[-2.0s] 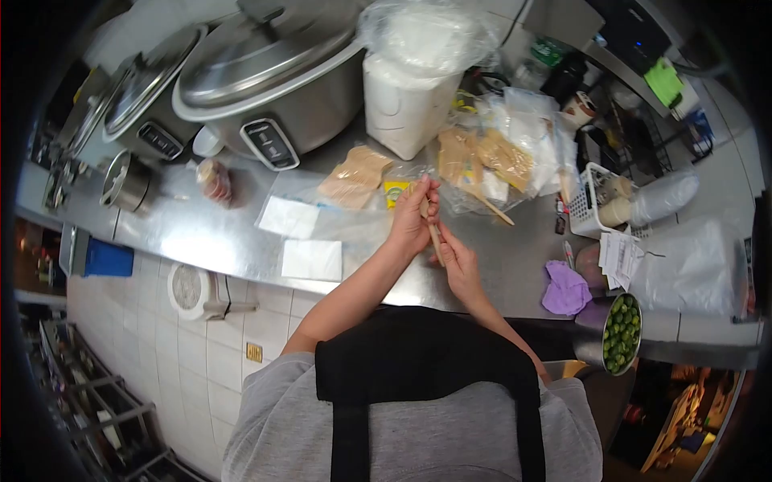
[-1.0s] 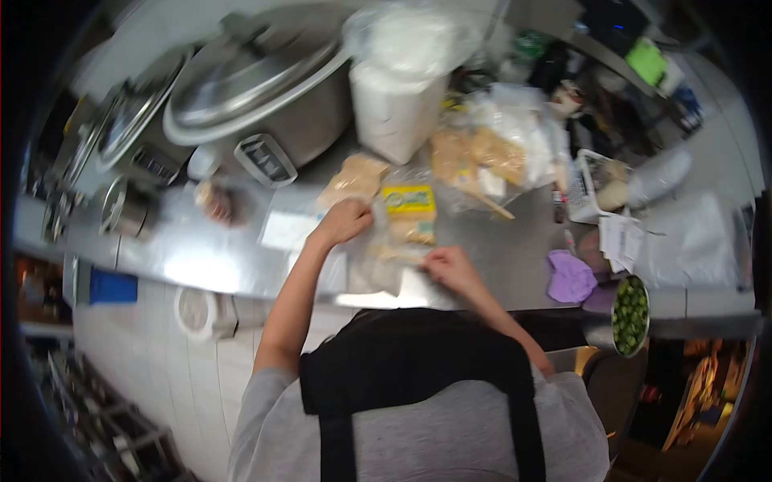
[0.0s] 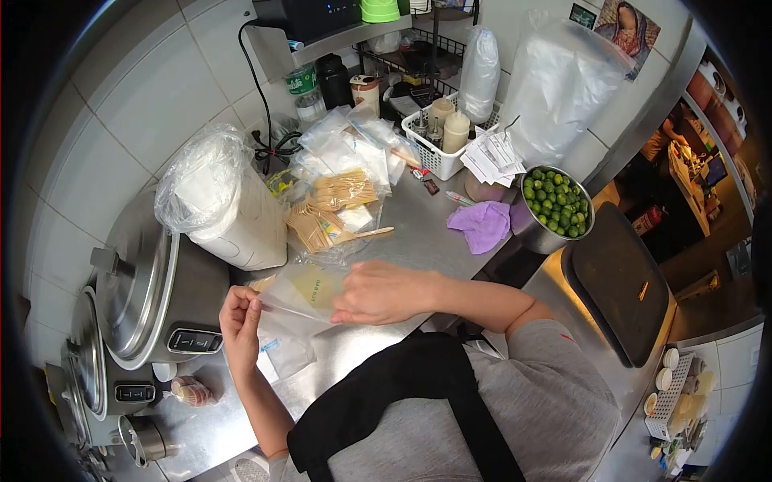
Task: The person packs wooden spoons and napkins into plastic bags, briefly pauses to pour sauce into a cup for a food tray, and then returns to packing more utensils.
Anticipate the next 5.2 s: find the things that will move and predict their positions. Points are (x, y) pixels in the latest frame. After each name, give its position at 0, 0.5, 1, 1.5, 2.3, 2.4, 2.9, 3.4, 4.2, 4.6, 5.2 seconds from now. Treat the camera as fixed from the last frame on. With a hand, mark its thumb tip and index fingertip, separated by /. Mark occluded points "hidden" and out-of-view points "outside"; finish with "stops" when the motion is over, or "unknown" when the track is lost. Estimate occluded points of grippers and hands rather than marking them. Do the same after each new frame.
wooden spoon and fork set: (332, 321) (332, 313) (349, 295) (363, 280) hidden hidden hidden hidden (383, 297) (393, 276) hidden
clear plastic bag with napkin: (302, 301) (340, 274) (364, 278) (365, 245) (402, 272) (401, 271) (398, 272) (399, 266) (387, 280) (381, 252) (400, 254)
left hand: (259, 296)/(256, 301) (299, 284)/(297, 285) (319, 306)/(318, 303) (323, 264)/(330, 260) (370, 304)/(365, 300) (369, 304)/(361, 298) (362, 305)/(356, 298) (390, 305)/(389, 277) (368, 292)/(373, 289) (373, 273)/(385, 267) (398, 290)/(397, 282)
right hand: (344, 319)/(358, 308) (341, 275)/(332, 248) (370, 254)/(375, 243) (404, 196)/(406, 191) (447, 232)/(450, 235) (444, 226)/(448, 229) (442, 239)/(441, 239) (438, 234)/(442, 237) (413, 234)/(417, 231) (389, 226)/(382, 226) (420, 278)/(418, 272)

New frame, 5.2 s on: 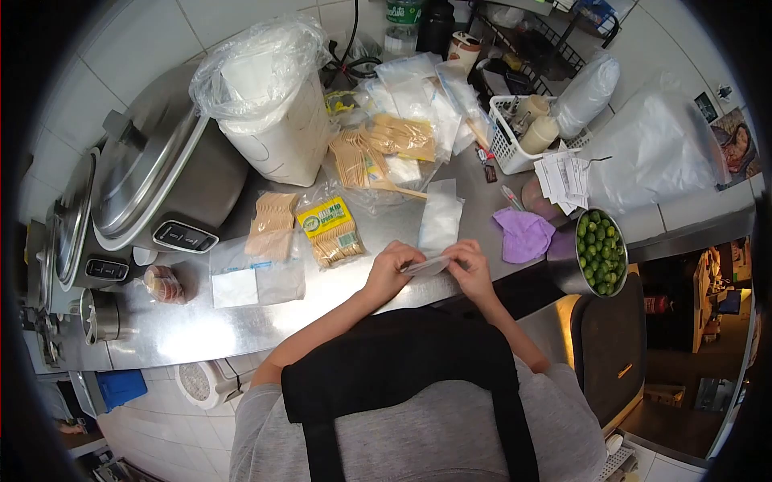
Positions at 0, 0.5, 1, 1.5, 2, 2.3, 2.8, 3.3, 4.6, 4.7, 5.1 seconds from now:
clear plastic bag with napkin: (438, 229) (430, 240) (406, 225) (398, 220) (389, 201) (373, 212) (312, 250) (321, 215) (331, 242) (334, 241) (338, 241)
left hand: (420, 265)/(422, 257) (415, 250)/(410, 271) (401, 229)/(407, 230) (345, 211)/(342, 184) (355, 227)/(365, 213) (349, 221)/(368, 215) (276, 268)/(295, 258) (258, 294)/(286, 276) (268, 274)/(299, 264) (272, 273)/(302, 263) (278, 273)/(306, 263)
right hand: (447, 262)/(447, 255) (451, 253)/(450, 259) (415, 236)/(419, 234) (396, 239)/(391, 242) (392, 221)/(390, 228) (383, 227)/(386, 231) outside outside (295, 245)/(280, 231) (294, 253)/(274, 222) (294, 263)/(271, 222)

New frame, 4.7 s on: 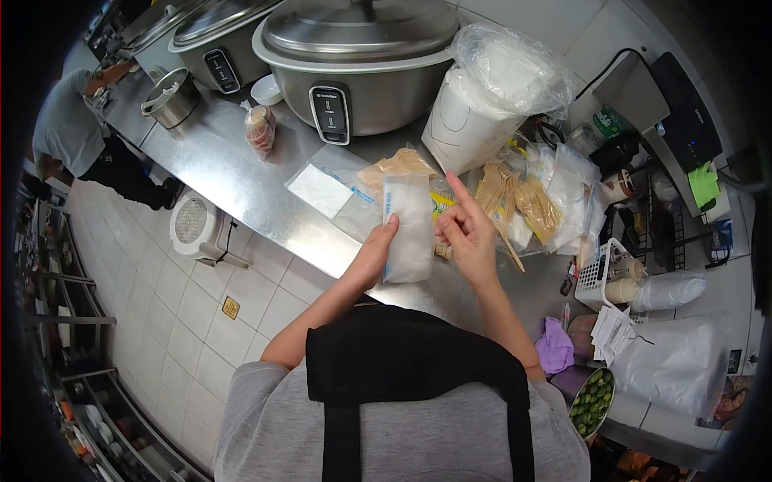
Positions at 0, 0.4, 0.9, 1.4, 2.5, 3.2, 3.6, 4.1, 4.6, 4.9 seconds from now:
clear plastic bag with napkin: (408, 229) (411, 232) (383, 232) (572, 171) stops
single wooden fork: (511, 251) (511, 251) (511, 251) (511, 251) (511, 251) (511, 251) (511, 251) (507, 241) (533, 220) (535, 234)
left hand: (393, 212)/(414, 227) (396, 217)/(417, 230) (396, 225)/(407, 225) (412, 251)/(419, 231) (465, 317)/(473, 314) (413, 294)/(423, 286) (384, 281)/(395, 272) (397, 279)/(406, 271) (487, 256)/(497, 245) (495, 247)/(506, 234)
right hand: (438, 218)/(445, 182) (420, 223)/(438, 179) (419, 253)/(417, 243) (571, 206)/(561, 198) (548, 360)/(548, 360) (521, 224)/(523, 227) (560, 94)/(564, 87) (513, 255)/(515, 254) (537, 235)/(541, 230) (519, 256)/(524, 247)

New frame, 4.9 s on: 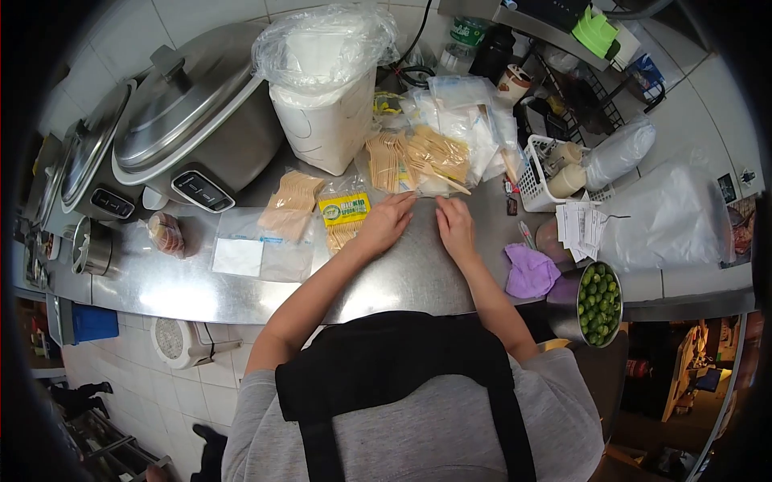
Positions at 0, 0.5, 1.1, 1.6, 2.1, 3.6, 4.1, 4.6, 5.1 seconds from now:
clear plastic bag with blue print: hidden hidden hidden (429, 185) (435, 187) (353, 232) (357, 245) (346, 258) (380, 247)
purple cloth: (531, 271) (531, 271) (531, 271) (531, 271) (531, 271) (518, 272) (494, 303) stops
clear pack of wooden forks: (417, 158) (417, 157) (416, 156) (414, 154) (414, 153) (397, 161) stops
right hand: (440, 210)/(440, 198) (435, 195)/(437, 195) (429, 195)/(430, 192) (429, 193)/(429, 191) (439, 182)/(440, 181) (526, 259)/(533, 257) (399, 238)/(396, 238) (368, 249)/(380, 246) (397, 213)/(407, 207)

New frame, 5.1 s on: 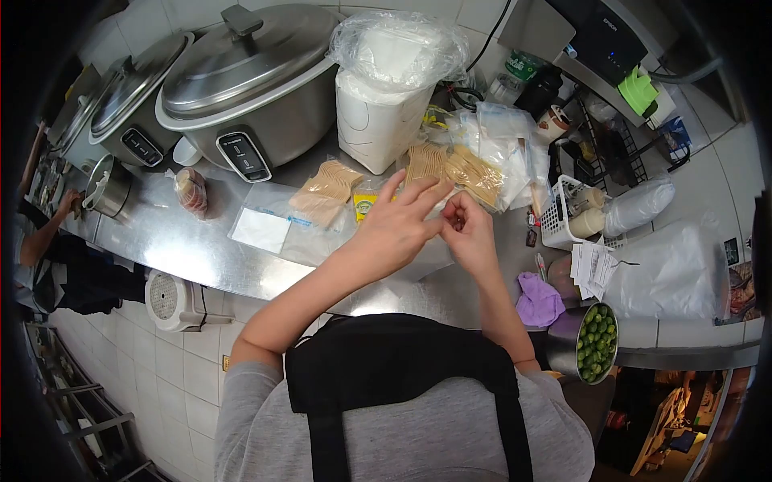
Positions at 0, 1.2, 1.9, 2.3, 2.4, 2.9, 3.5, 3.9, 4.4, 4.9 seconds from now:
clear plastic bag with blue print: (416, 247) (400, 189) (416, 210) (424, 201) (421, 183) (358, 204) (366, 219) (351, 221) stops
left hand: (418, 228)/(428, 218) (409, 191)/(436, 180) (408, 192)/(425, 182) (394, 189)/(418, 180) (389, 165)/(416, 148) (350, 261)/(367, 227) (373, 281)/(387, 250) (352, 286)/(354, 252) stops
right hand: (437, 218)/(448, 215) (469, 202)/(473, 160) (458, 214)/(453, 184) (478, 199)/(472, 170) (472, 200)/(466, 170) (419, 236)/(421, 223) (416, 45)/(416, 40) (405, 49)/(403, 49) (397, 47)/(393, 47) (399, 46)/(394, 45)

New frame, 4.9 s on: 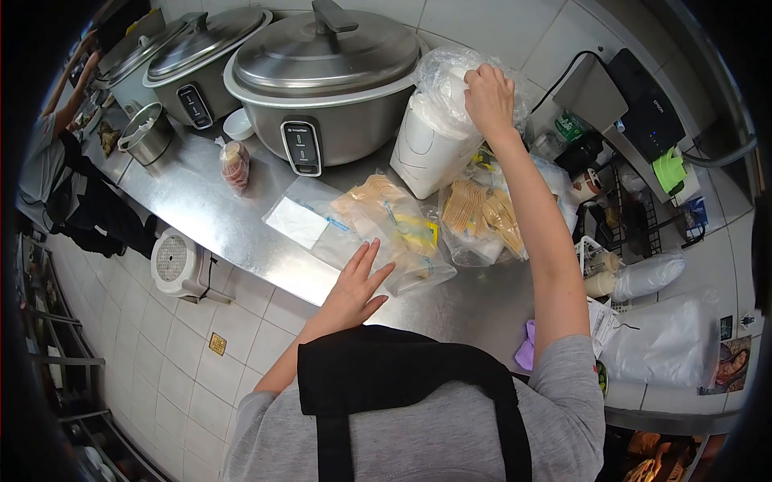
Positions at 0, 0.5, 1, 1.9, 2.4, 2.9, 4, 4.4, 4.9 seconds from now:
clear plastic bag with blue print: (393, 239) (400, 239) (407, 233) (423, 234) (420, 244) (427, 245) (414, 247) (428, 263) (431, 259)
white folded napkin: hidden (518, 61) (471, 265) (428, 248) (418, 258) (423, 248) (408, 233) (415, 247) (419, 245)
left hand: (382, 299)/(395, 265) (385, 294)/(397, 268) (406, 256)/(423, 241) (441, 292)/(465, 267) (436, 300)/(470, 279) (439, 304)/(472, 286) (441, 296)/(443, 284) (155, 242)/(161, 242) (114, 242)/(125, 242)
right hand: (475, 87)/(470, 84) (529, 75)/(540, 73) (479, 276)/(483, 254) (445, 246)/(436, 231) (439, 249)/(430, 241) (426, 254)/(421, 237) (430, 247)/(431, 223) (426, 246)/(424, 224) (424, 244)/(429, 222)

